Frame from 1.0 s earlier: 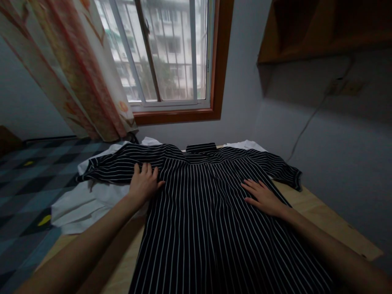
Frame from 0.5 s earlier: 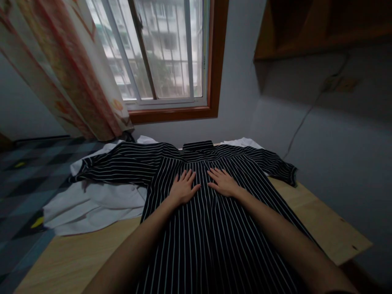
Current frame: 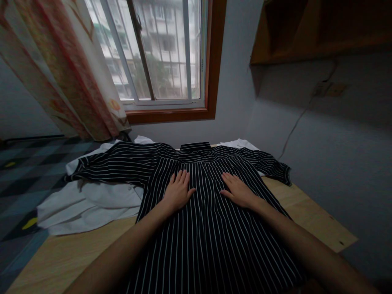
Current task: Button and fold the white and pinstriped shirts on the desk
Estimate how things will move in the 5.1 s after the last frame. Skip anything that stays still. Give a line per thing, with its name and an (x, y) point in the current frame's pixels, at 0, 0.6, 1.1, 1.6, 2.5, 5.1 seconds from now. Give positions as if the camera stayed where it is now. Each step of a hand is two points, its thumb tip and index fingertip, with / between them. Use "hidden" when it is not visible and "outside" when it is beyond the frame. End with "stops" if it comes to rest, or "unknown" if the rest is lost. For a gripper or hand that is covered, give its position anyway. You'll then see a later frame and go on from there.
left hand: (195, 188)/(190, 174) (186, 230)/(185, 201) (77, 175)/(87, 177) (80, 139)/(84, 133) (142, 185)/(150, 179) (194, 199)/(196, 183)
right hand: (220, 192)/(219, 177) (238, 218)/(232, 195) (243, 220)/(236, 199) (240, 214)/(234, 196) (188, 182)/(190, 170) (285, 132)/(283, 130)

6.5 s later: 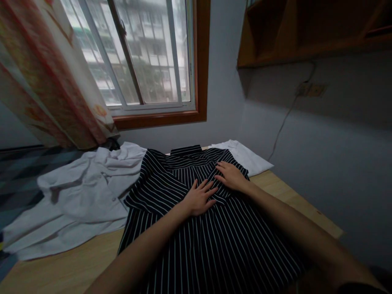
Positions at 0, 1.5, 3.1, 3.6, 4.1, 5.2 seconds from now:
black pinstriped shirt: (207, 214) (204, 217) (205, 217) (223, 222) (225, 219) (209, 210)
left hand: (216, 201)/(218, 188) (217, 203)/(218, 192) (150, 164)/(155, 154) (177, 154)/(178, 151) (197, 158)/(196, 152) (187, 243)/(190, 206)
right hand: (215, 178)/(215, 170) (215, 165)/(215, 161) outside outside outside (171, 183)/(175, 172)

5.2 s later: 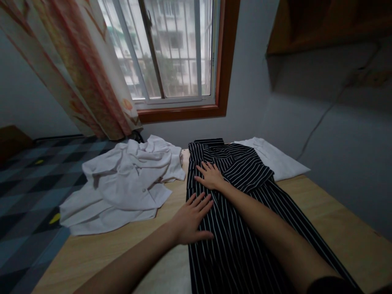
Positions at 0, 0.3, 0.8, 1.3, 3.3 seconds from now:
left hand: (214, 240)/(215, 202) (213, 242)/(216, 205) outside/(237, 256) outside outside
right hand: (194, 176)/(197, 166) (193, 178)/(196, 166) (189, 178)/(195, 165) (187, 172)/(191, 164) (211, 176)/(209, 163)

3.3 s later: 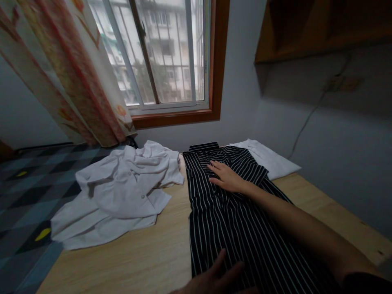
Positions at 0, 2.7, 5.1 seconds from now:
black pinstriped shirt: (232, 212) (226, 213) (219, 208)
left hand: outside (218, 171)/(216, 162) outside
right hand: (210, 179)/(208, 166) outside/(241, 283) (260, 251)/(244, 221)

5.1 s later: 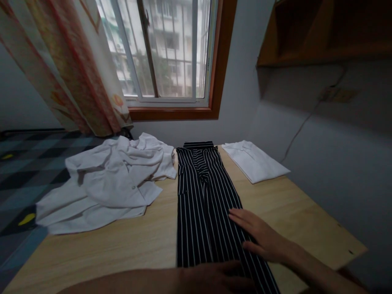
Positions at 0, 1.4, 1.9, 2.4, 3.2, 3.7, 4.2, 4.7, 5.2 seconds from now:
black pinstriped shirt: (207, 204) (213, 212) (223, 234) (216, 207) (213, 206) (211, 205) (217, 206) stops
right hand: (242, 247)/(230, 217) outside unknown

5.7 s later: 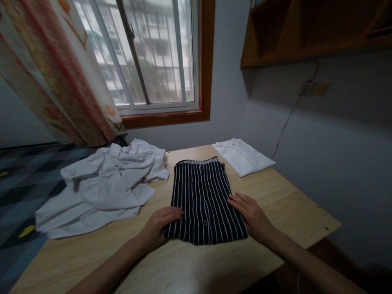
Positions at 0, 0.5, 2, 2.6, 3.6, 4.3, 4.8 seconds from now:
black pinstriped shirt: (205, 199) (222, 203) (205, 214) (194, 220) (222, 230) (245, 148) (237, 153)
left hand: (175, 231)/(185, 221) (182, 198)/(183, 193) outside/(237, 269) (191, 207)/(189, 192) (203, 210)/(204, 196) (229, 145)/(222, 134) (240, 179)/(239, 167)
right hand: (242, 213)/(226, 202) (259, 180)/(253, 173) (255, 199)/(245, 194) (246, 196)/(240, 192) (240, 208)/(230, 192) (259, 127)/(262, 120) (248, 160)/(250, 155)

